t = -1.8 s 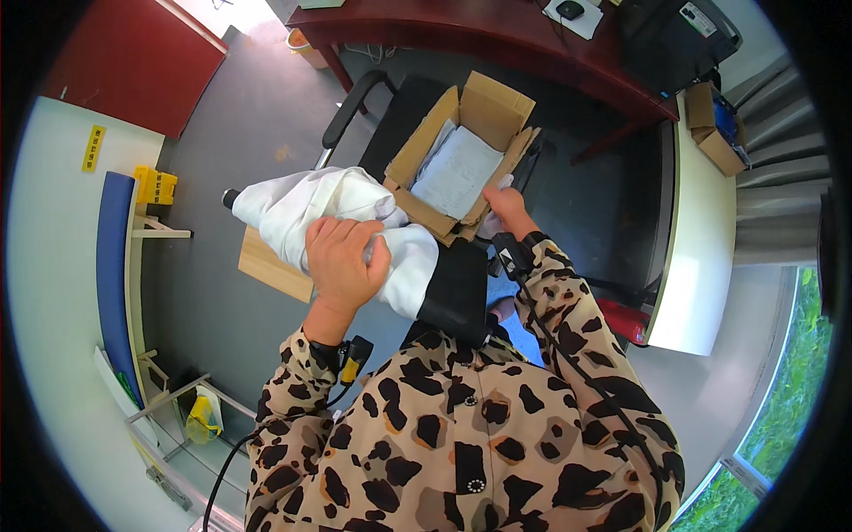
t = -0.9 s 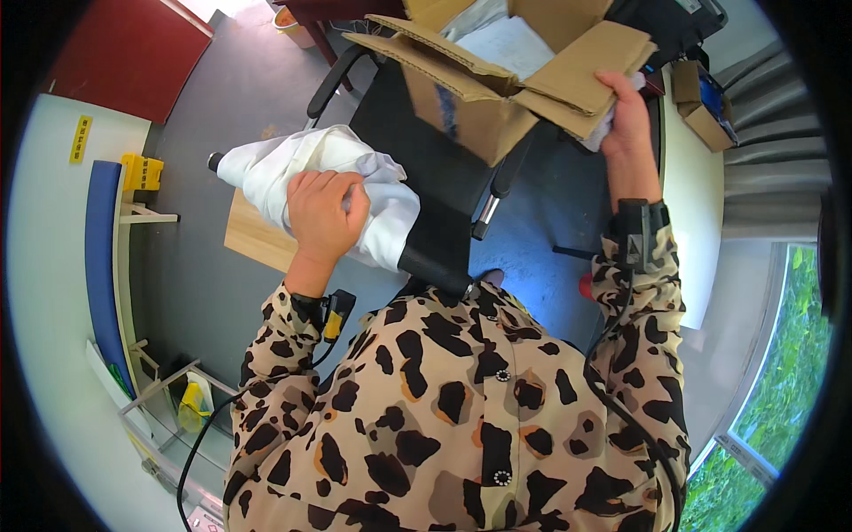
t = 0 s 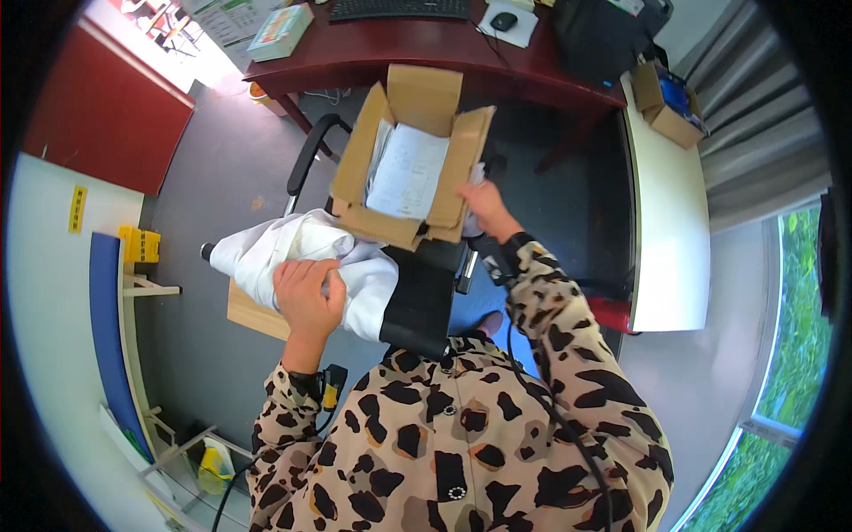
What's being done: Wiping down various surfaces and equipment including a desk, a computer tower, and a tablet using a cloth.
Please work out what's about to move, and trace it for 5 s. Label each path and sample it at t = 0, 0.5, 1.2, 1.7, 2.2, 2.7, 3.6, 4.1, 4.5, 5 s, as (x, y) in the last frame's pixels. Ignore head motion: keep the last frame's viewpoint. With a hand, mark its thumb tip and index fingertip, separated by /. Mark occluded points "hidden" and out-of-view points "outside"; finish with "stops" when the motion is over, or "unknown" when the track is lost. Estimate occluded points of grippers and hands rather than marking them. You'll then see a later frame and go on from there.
open cardboard box with papers: (410, 162) (416, 188) stops
small grey wiping cloth: (474, 199) (497, 232) (465, 240) (489, 166) (457, 267) (480, 265) (490, 170) (483, 159) (505, 164) (475, 279)
white lab coat: (309, 263) (320, 258) (323, 257) (328, 256) (325, 263) (323, 267) (325, 247) (316, 248) (306, 268) (299, 290)
left hand: (331, 272)/(332, 266) (333, 271)/(333, 265) (322, 271)/(323, 274) (323, 266)/(324, 268) (325, 264)/(328, 266) (325, 260)/(328, 264) (322, 272)/(320, 278) (323, 279)/(323, 281) (324, 283)/(323, 283) (336, 269)/(327, 270)
right hand: (451, 183)/(452, 187) (500, 220)/(505, 219) (474, 245)/(459, 236) (484, 182)/(484, 166) (472, 276)/(456, 261) (477, 262)/(486, 250) (485, 194)/(485, 172) (474, 159)/(480, 162) (480, 183)/(474, 169) (472, 257)/(471, 263)

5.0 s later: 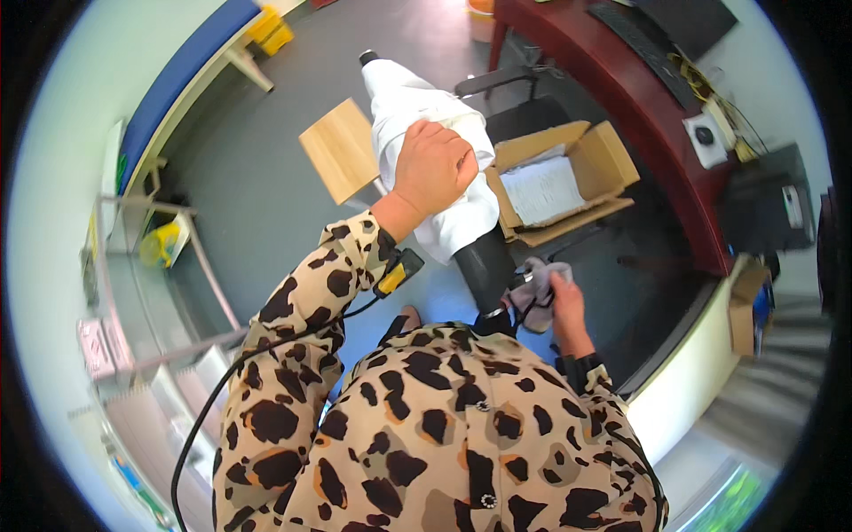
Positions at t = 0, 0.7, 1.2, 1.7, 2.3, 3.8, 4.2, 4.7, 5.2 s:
small grey wiping cloth: (537, 293) (495, 265) (502, 271) (435, 151) (554, 362) (450, 162) (430, 147) (407, 130) (387, 117)
white lab coat: (429, 157) (411, 159) (413, 126) (418, 117) (448, 191) (491, 220) (488, 229) (477, 214) (486, 214)
left hand: (475, 173)/(466, 167) (447, 195)/(463, 160) (424, 115)/(421, 67) (416, 119)/(428, 82) (507, 258)/(517, 235) (479, 194)/(488, 184) (500, 240)/(513, 221) (481, 209)/(497, 208) (397, 129)/(403, 127)
right hand: (552, 274)/(545, 278) (490, 280)/(504, 258) (494, 288)/(510, 268) (434, 157)/(439, 146) (580, 370)/(592, 356) (538, 274)/(541, 281) (526, 255)/(531, 262) (516, 259)/(527, 261) (513, 299)/(521, 299)

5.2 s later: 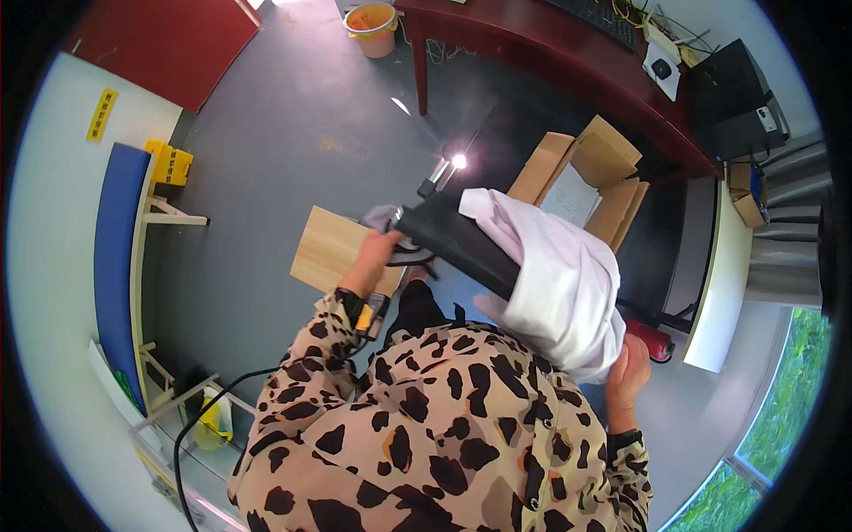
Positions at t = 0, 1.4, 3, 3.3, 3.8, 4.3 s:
small grey wiping cloth: (382, 221) (481, 135) (405, 297) (372, 342) (335, 366) (274, 391)
white lab coat: (559, 282) (535, 303) (550, 284) (556, 279) (565, 294) (565, 294)
left hand: (402, 229)/(404, 222) (455, 141)/(477, 119) (388, 310)/(395, 292) (366, 358)/(369, 339) (331, 387)/(334, 373) (281, 405)/(279, 394)
right hand: (623, 343)/(623, 334) (614, 359)/(617, 357) (621, 326)/(621, 323) (629, 312)/(627, 309) (428, 358)/(424, 347) (299, 328)/(303, 328)

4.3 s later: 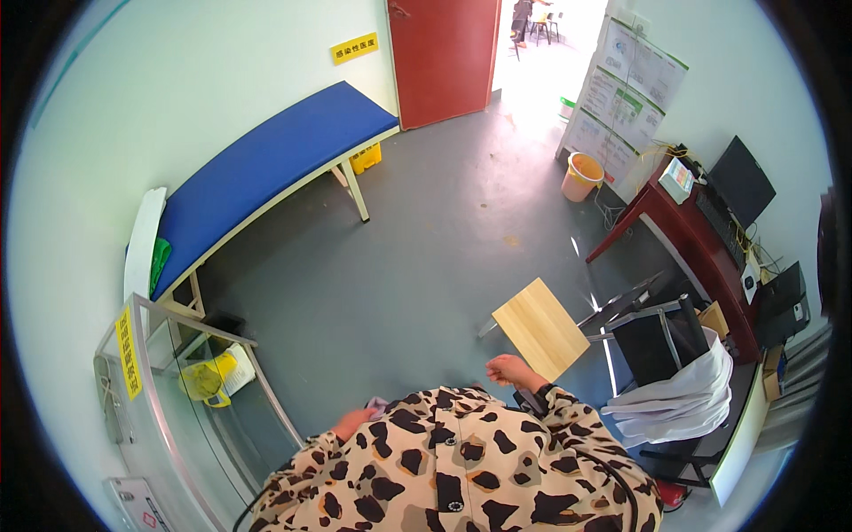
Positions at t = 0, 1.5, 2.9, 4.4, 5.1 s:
small grey wiping cloth: (377, 406) (346, 227) (420, 139) (436, 143) (437, 120)
left hand: (379, 423)/(378, 412) (342, 233)/(348, 228) (413, 139)/(420, 142) (433, 145)/(436, 145) (434, 121)/(437, 122)
right hand: (488, 359)/(485, 363) (448, 230)/(447, 236) (484, 180)/(486, 185) (512, 176)/(510, 180) (511, 152)/(509, 157)

